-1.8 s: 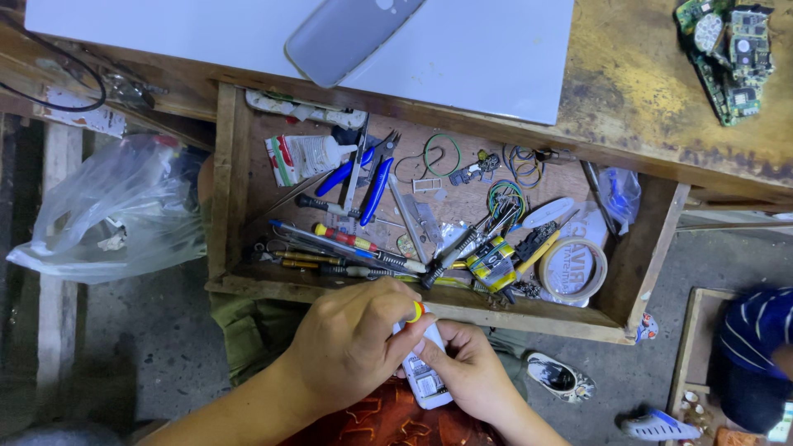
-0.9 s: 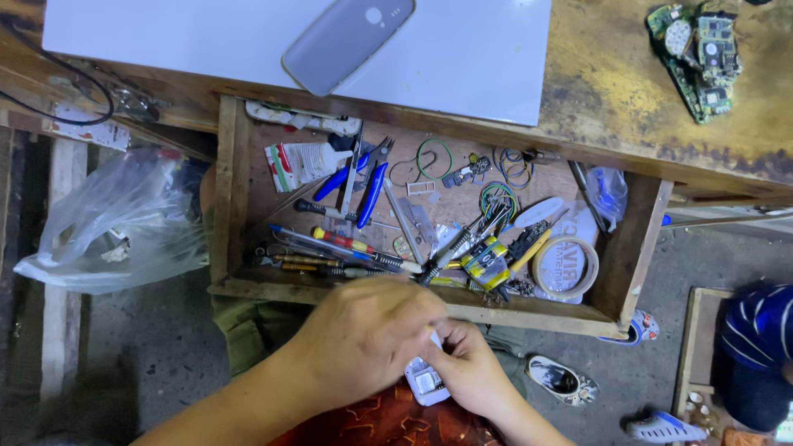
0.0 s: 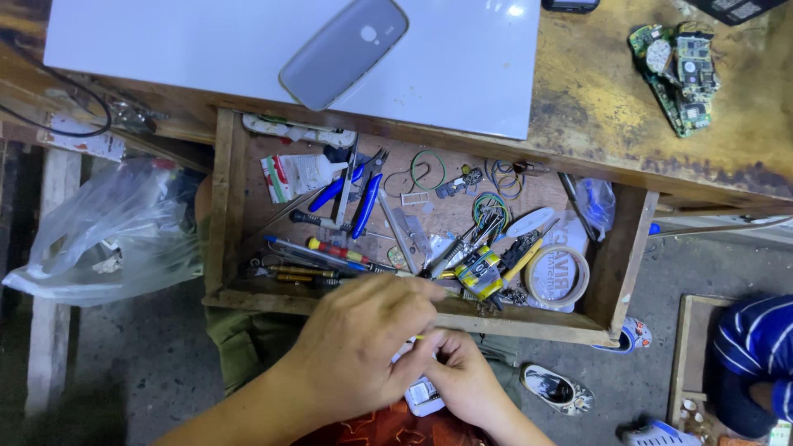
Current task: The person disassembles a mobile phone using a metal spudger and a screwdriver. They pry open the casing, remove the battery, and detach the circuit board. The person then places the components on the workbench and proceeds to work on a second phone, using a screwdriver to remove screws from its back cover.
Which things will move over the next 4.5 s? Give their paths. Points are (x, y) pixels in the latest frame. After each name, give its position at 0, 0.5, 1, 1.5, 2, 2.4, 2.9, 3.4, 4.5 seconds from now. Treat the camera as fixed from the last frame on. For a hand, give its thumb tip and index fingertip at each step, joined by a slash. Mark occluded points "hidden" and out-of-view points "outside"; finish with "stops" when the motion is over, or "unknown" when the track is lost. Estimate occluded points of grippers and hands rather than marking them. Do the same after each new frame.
white phone body with screen: (420, 382) (416, 375) (414, 365) (415, 362) (451, 314) (453, 248) (448, 234) (447, 235) (447, 240)
orange screwdriver with yellow cap: hidden (424, 331) (414, 313) (395, 299) (353, 216) (373, 206) stops
grey phone front cover with key holes: hidden hidden hidden hidden hidden (444, 245) (440, 232) (439, 230) (438, 237)
left hand: (432, 337)/(416, 322) (429, 336)/(418, 314) (419, 327)/(405, 304) (416, 314)/(391, 286) (360, 236)/(327, 204) (444, 312)/(433, 260) (426, 285)/(429, 244) (417, 278)/(428, 241) (425, 292)/(433, 245)
right hand: (411, 355)/(405, 359) (409, 353)/(398, 359) (410, 349)/(401, 358) (411, 348)/(400, 355) (437, 315)/(450, 249) (467, 226)/(447, 192) (439, 249)/(458, 185) (434, 261)/(450, 191) (450, 262)/(437, 208)

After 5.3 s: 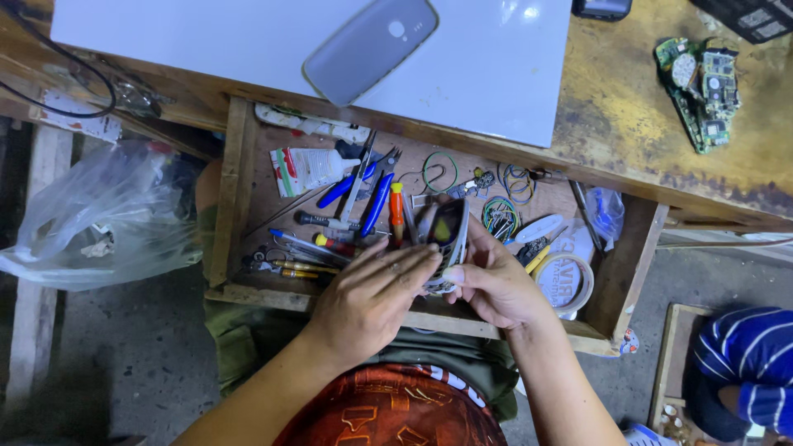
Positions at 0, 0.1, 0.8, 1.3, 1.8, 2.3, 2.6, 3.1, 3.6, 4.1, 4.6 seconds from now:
white phone body with screen: (451, 245) (451, 248) (460, 236) (459, 230) (444, 230) (441, 234) (443, 232) (452, 222) (450, 219) (444, 217) (464, 221)
grey phone front cover with key holes: (441, 238) (436, 241) (369, 262) (383, 254) (402, 257) (399, 258) (392, 259) (118, 208) (127, 253) (179, 154) (343, 222)
rubber phone keypad: hidden hidden (446, 261) (442, 256) (436, 254) (419, 253) (408, 258) (116, 191) (155, 183) (198, 173) (343, 236)
left hand: (409, 286)/(431, 251) (400, 274)/(420, 240) (345, 218)/(353, 200) (378, 214)/(375, 201) (425, 251)/(398, 200) (412, 256)/(398, 202) (400, 252)/(393, 200) (131, 208)/(90, 173) (107, 240)/(101, 232) (201, 179)/(158, 135) (345, 238)/(334, 188)
right hand: (452, 277)/(440, 209) (447, 281)/(440, 210) (461, 285)/(450, 222) (452, 286)/(450, 237) (437, 273)/(444, 242) (433, 279)/(441, 245) (445, 269)/(445, 244) (455, 251)/(452, 230) (453, 249)/(448, 230) (466, 244)/(449, 232) (474, 258)/(455, 219)

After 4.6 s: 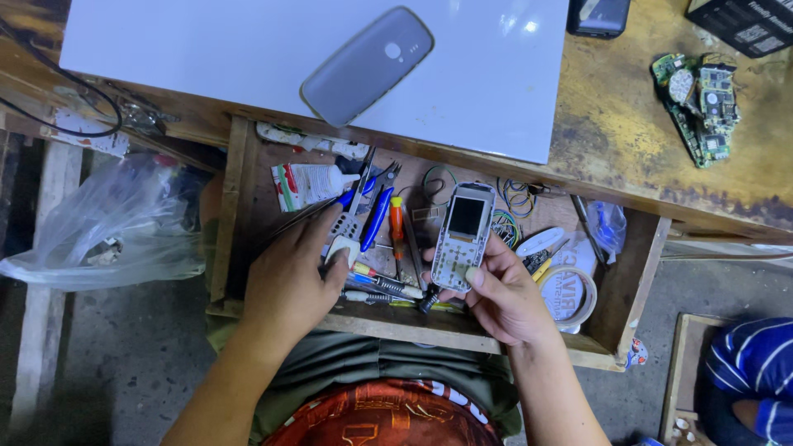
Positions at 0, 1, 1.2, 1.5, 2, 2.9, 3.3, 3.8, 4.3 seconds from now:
white phone body with screen: (463, 237) (451, 222) (447, 221) (449, 221) (442, 229) (429, 250) stops
grey phone front cover with key holes: (343, 238) (58, 217) (158, 271) (128, 279) hidden hidden hidden hidden hidden
rubber phone keypad: (343, 251) (46, 202) hidden hidden hidden hidden hidden hidden hidden
left hand: (345, 254)/(335, 204) (42, 205)/(21, 210) (146, 249)/(144, 251) (110, 253)/(118, 253) (73, 259)/(78, 252) (426, 287)/(401, 217) (417, 287)/(399, 212) (422, 293)/(396, 206) (412, 283)/(393, 203)
right hand: (474, 274)/(455, 234) (466, 255)/(466, 250) (459, 253)/(463, 247) (460, 252)/(462, 245) (458, 259)/(457, 251) (433, 304)/(439, 269) (426, 309)/(434, 263) (426, 312)/(431, 263) (435, 299)/(436, 257)

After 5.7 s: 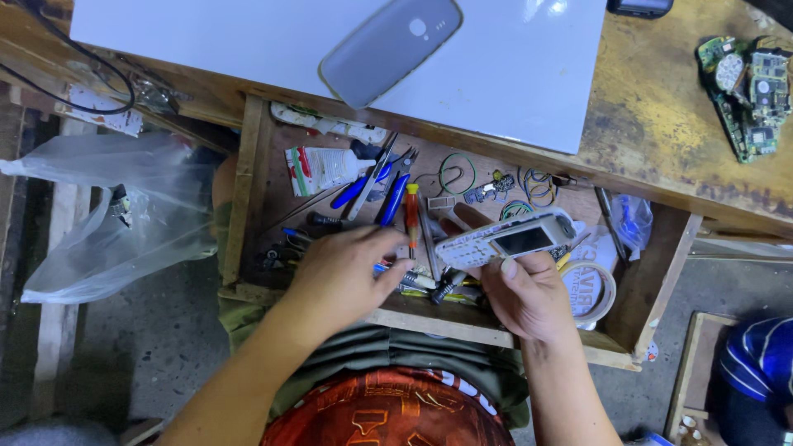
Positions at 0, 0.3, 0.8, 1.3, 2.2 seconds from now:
white phone body with screen: (506, 239) (502, 223) (492, 228) stops
red and yellow precision screwdriver: hidden (377, 260) (396, 252) (410, 229) (409, 224)
left hand: (408, 264)/(400, 242) (366, 274)/(361, 267) (386, 278)/(394, 271) (386, 261)/(395, 244) (398, 272)/(399, 261)
right hand: (511, 269)/(492, 241) (513, 252)/(494, 227) (507, 251)/(487, 226) (505, 251)/(488, 226) (501, 249)/(484, 227)

